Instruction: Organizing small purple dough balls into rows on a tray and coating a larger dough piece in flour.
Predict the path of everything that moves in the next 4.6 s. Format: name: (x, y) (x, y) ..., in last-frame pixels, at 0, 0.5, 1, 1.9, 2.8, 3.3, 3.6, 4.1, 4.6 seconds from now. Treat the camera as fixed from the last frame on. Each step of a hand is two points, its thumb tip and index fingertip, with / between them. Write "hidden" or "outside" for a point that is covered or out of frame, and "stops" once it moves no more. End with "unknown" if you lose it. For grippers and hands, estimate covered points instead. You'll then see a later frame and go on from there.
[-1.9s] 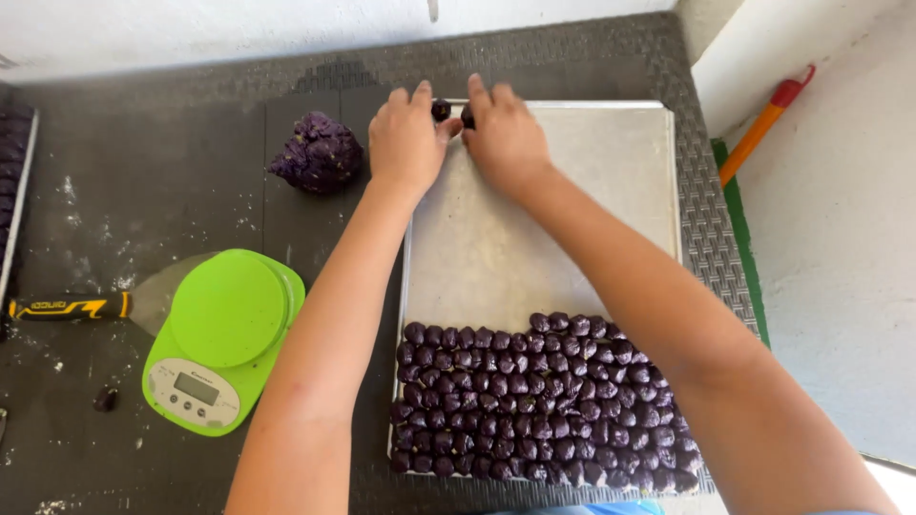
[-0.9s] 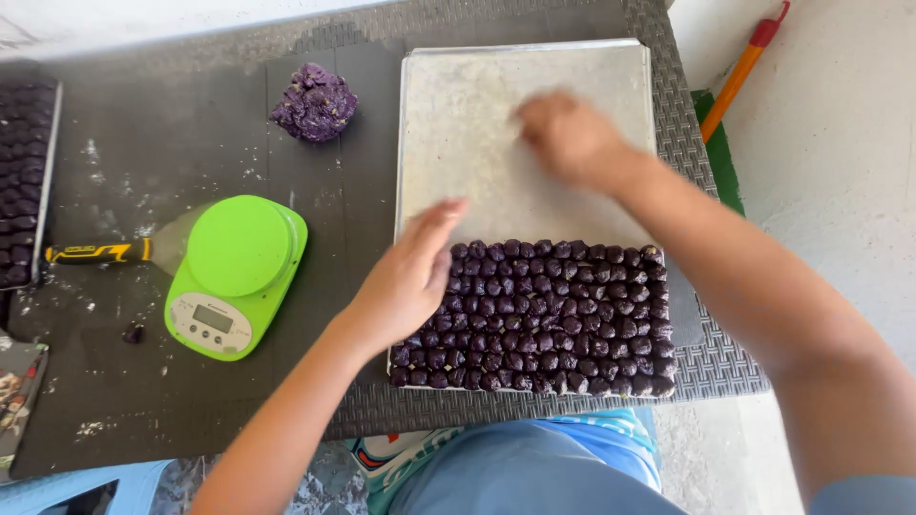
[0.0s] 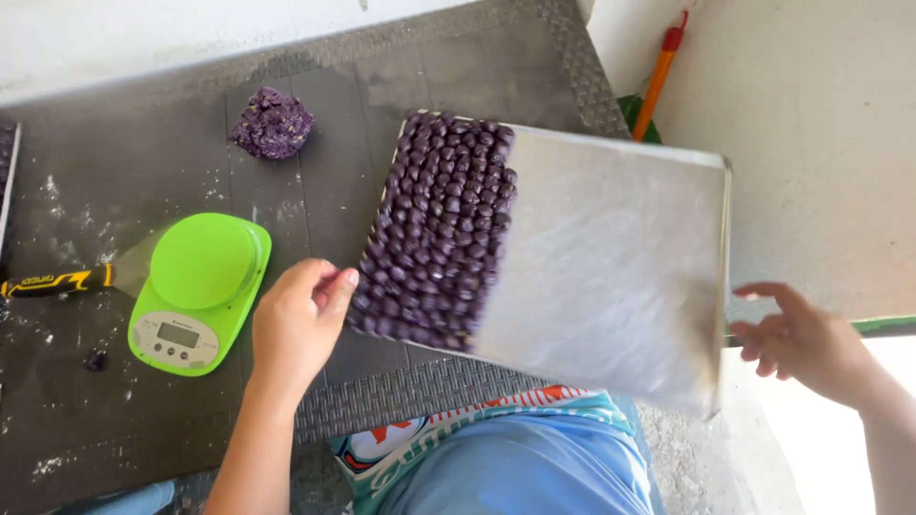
metal baking tray with rows of purple dough balls: (551, 250) (528, 283) (528, 239) (514, 122) (510, 116) stops
left hand: (349, 278)/(334, 286) (453, 372)/(408, 358) (445, 306)/(413, 300) (341, 206)/(319, 184) (337, 202)/(315, 184) (354, 216)/(323, 180) (361, 217)/(330, 172) (388, 235)/(358, 208) (391, 248)/(361, 211)
right hand: (741, 331)/(738, 301) (663, 390)/(659, 357) (646, 347)/(651, 309) (557, 249)/(577, 219) (544, 262)/(564, 231) (542, 247)/(563, 221) (544, 258)/(565, 224) stops

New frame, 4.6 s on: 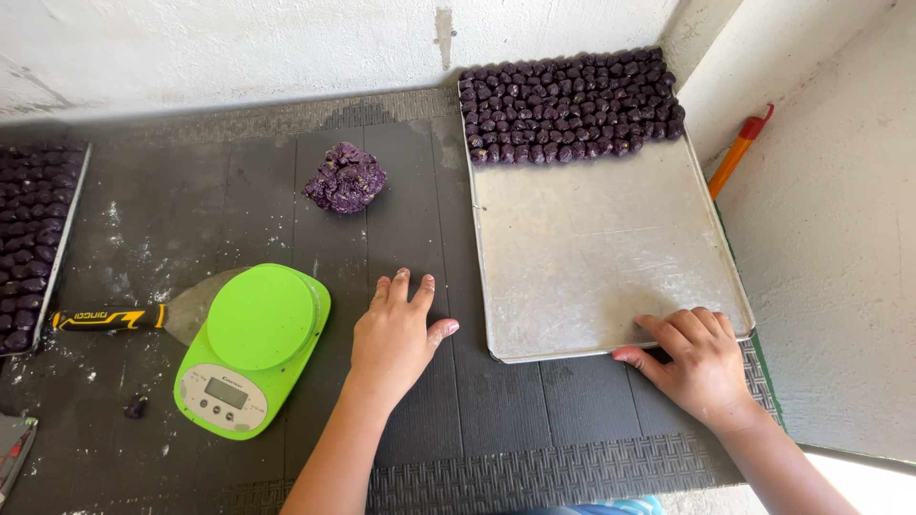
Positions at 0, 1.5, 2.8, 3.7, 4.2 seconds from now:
large purple dough lump: (345, 179) (365, 181) hidden (464, 399) (364, 444)
left hand: (454, 322)/(427, 280) (364, 135)/(356, 140) (154, 399)/(144, 395) (464, 417)/(422, 391) (358, 473)/(366, 394)
right hand: (616, 357)/(641, 322) (616, 348)/(641, 323) (360, 419)/(346, 375) (458, 330)/(418, 342) (632, 271)/(648, 239)

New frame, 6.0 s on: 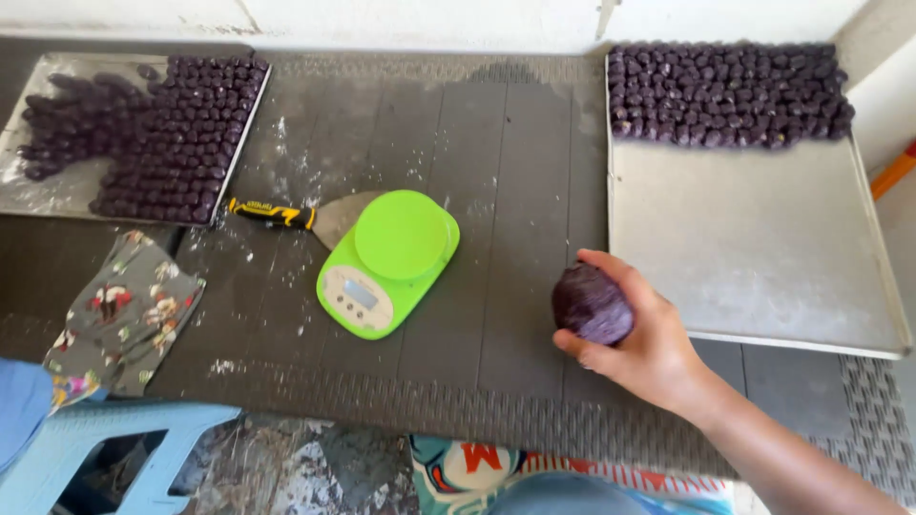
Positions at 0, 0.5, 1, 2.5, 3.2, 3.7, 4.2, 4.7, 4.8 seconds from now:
large purple dough lump: (593, 303) (493, 289) (487, 281) (504, 285) (503, 274) (486, 306) (478, 345) (461, 352) (467, 352)
round metal bowl of flour: hidden hidden hidden hidden (486, 341) (500, 319) stops
right hand: (562, 340)/(583, 257) (460, 310)/(477, 261) (469, 290)/(481, 258) (470, 294)/(492, 261) (480, 254)/(492, 247) (480, 350)/(456, 313) (488, 360)/(470, 312) (484, 372)/(465, 316) (478, 378)/(458, 312)

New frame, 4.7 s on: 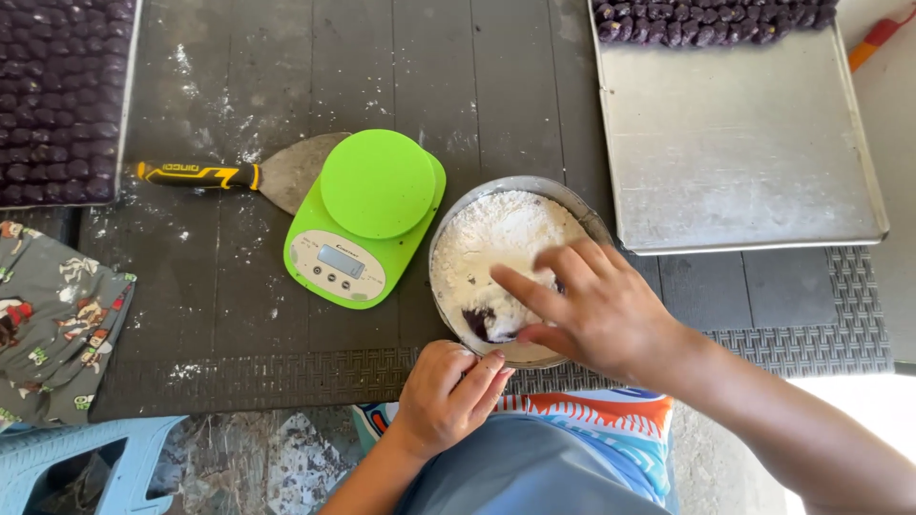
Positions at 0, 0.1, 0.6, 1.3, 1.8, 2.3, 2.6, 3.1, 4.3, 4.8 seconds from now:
large purple dough lump: (494, 318) (496, 315) (479, 248) (510, 247) (524, 247) (537, 246) (531, 264) (550, 263) (562, 254) (570, 258)
left hand: (507, 373)/(498, 359) (506, 374)/(497, 359) (505, 372)/(497, 357) (505, 372)/(498, 355) (505, 372)/(500, 354) (512, 364)/(481, 322) (560, 293)/(531, 218) (548, 317)/(564, 261) (612, 288)/(592, 287) (611, 277)/(580, 216)
right hand: (519, 334)/(497, 277) (510, 340)/(481, 272) (493, 294)/(482, 242) (493, 290)/(482, 200) (489, 325)/(478, 272) (522, 223)/(513, 210) (557, 219)/(512, 218) (573, 212)/(543, 194) (562, 208)/(514, 227) (577, 164)/(531, 177)

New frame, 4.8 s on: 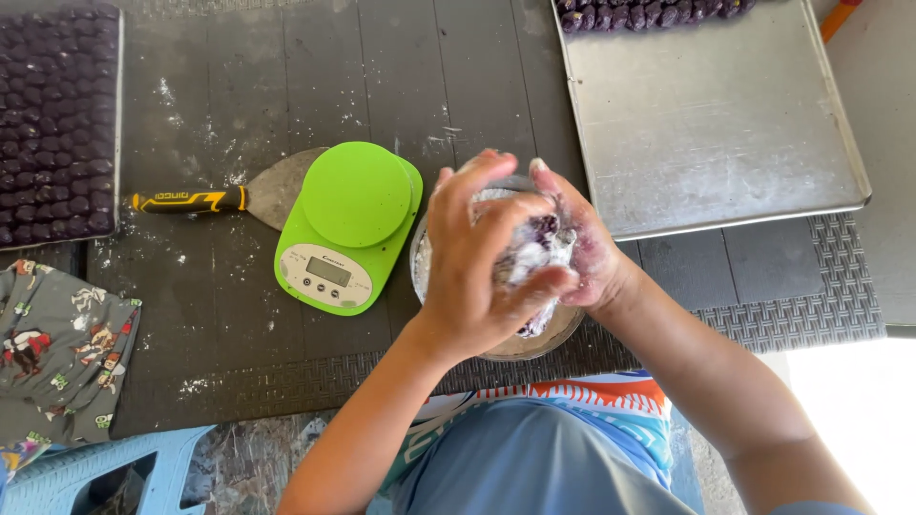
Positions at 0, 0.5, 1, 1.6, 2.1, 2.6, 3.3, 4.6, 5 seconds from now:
large purple dough lump: (534, 257) (532, 252) (536, 271) (541, 254) (497, 225) (536, 237) (511, 238) (510, 270) (542, 271)
left hand: (565, 276)/(538, 218) (591, 288)/(575, 252) (531, 257)/(541, 241) (607, 298)/(578, 240) (497, 184)/(502, 191) (606, 309)/(576, 220) (528, 198)/(499, 218) (470, 206)/(493, 222) (604, 317)/(579, 229)
right hand: (536, 165)/(494, 181) (524, 224)/(505, 211) (594, 154)/(528, 186) (537, 190)/(500, 199) (594, 170)/(507, 194) (550, 162)/(475, 173) (558, 164)/(494, 192) (614, 188)/(528, 199) (540, 191)/(491, 198)

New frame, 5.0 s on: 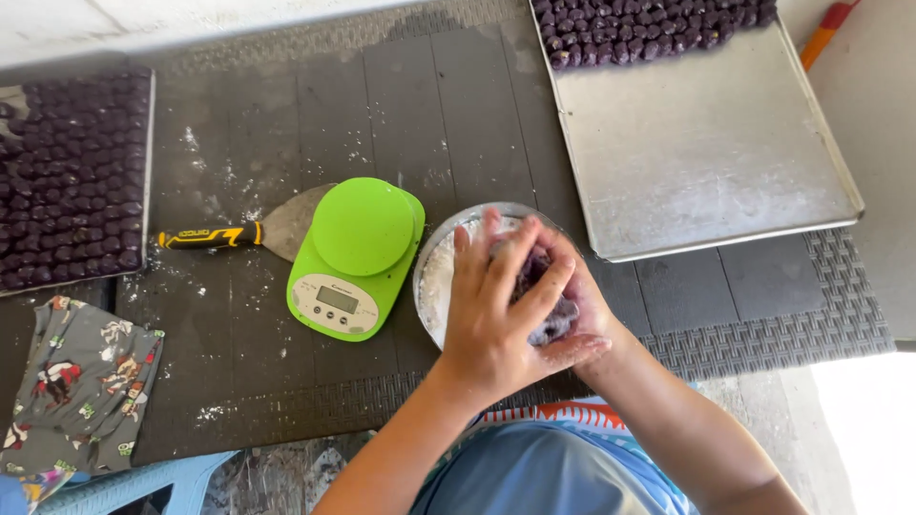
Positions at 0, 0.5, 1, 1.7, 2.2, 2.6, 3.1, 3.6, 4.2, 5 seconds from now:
large purple dough lump: (541, 293) (521, 280) (542, 280) (515, 280) (576, 280) (529, 286) (488, 262) (480, 284) (485, 261) (488, 297)
left hand: (601, 336)/(572, 254) (549, 282)/(531, 279) (479, 228)/(473, 199) (523, 274)/(525, 254) (463, 277)/(465, 273) (539, 324)/(475, 232) (399, 290)/(392, 250) (399, 289)/(393, 258) (435, 288)/(433, 267) (436, 301)/(432, 282)
right hand: (538, 218)/(491, 226) (547, 222)/(522, 232) (569, 210)/(507, 229) (581, 213)/(508, 239) (596, 214)/(537, 227) (551, 261)/(524, 221) (467, 286)/(462, 259) (485, 320)/(466, 263) (489, 298)/(484, 259) (493, 315)/(490, 271)

